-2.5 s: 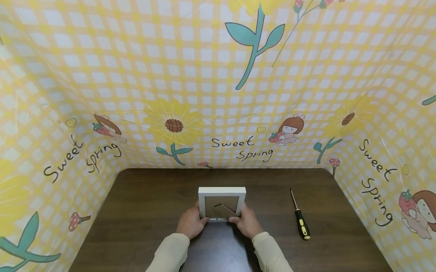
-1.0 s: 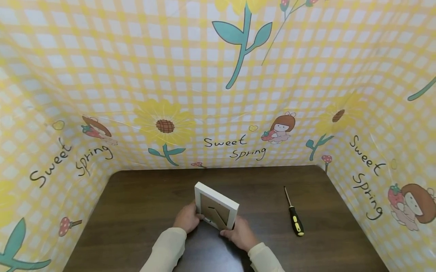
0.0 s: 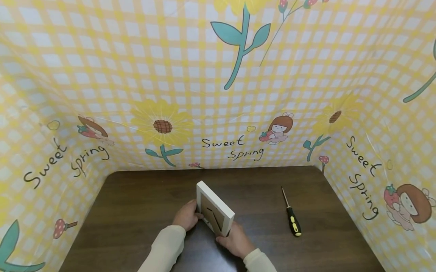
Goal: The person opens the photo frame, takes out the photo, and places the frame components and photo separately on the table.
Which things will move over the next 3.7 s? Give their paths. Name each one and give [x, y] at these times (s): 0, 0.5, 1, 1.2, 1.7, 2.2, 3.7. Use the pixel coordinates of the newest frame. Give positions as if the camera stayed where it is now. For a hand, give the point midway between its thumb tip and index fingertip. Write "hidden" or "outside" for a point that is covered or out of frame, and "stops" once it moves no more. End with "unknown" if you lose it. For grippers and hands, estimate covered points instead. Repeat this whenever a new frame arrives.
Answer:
right hand: [210, 227] [208, 229] [207, 230] [207, 230] [208, 230] [206, 232] [202, 232]

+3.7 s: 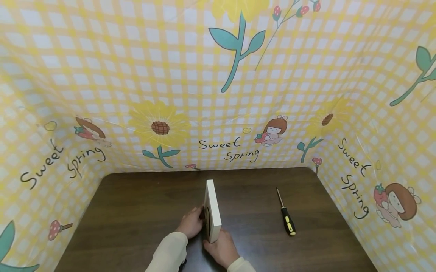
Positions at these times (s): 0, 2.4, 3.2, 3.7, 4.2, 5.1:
left hand: [198, 210] [203, 229] stops
right hand: [199, 232] [200, 235] [202, 202] [201, 201] stops

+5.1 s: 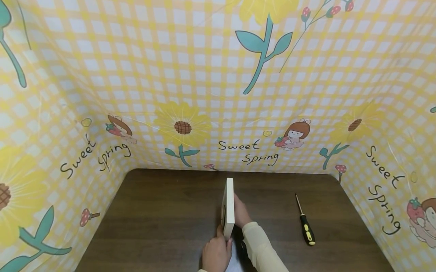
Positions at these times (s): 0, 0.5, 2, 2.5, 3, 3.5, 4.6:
white photo frame: [228, 209] [230, 209] [235, 209] [236, 210] [238, 211] [241, 214] [242, 216]
right hand: [219, 199] [222, 202] [231, 204] [231, 205] [235, 206] [239, 210] [242, 210]

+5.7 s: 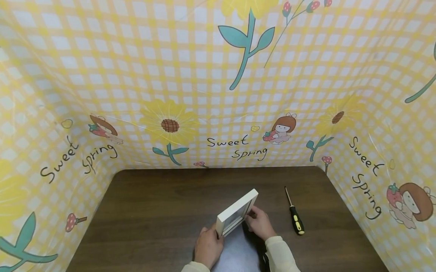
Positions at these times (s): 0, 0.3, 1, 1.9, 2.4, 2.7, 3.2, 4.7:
right hand: [237, 213] [238, 214] [240, 219] [242, 223] [242, 224] [242, 226] stops

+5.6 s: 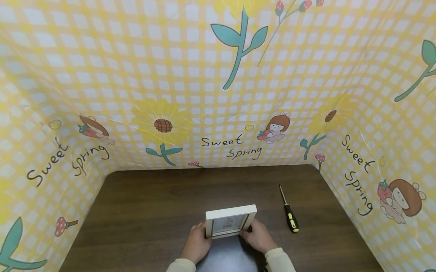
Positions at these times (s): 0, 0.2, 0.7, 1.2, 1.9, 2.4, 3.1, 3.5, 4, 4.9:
white photo frame: [230, 222] [229, 222] [230, 222] [230, 222] [232, 226] [229, 221] [227, 214] [226, 210] [225, 207] [224, 205]
right hand: [233, 226] [233, 225] [234, 223] [234, 223] [235, 225] [233, 221] [233, 218] [233, 215] [233, 214] [234, 211]

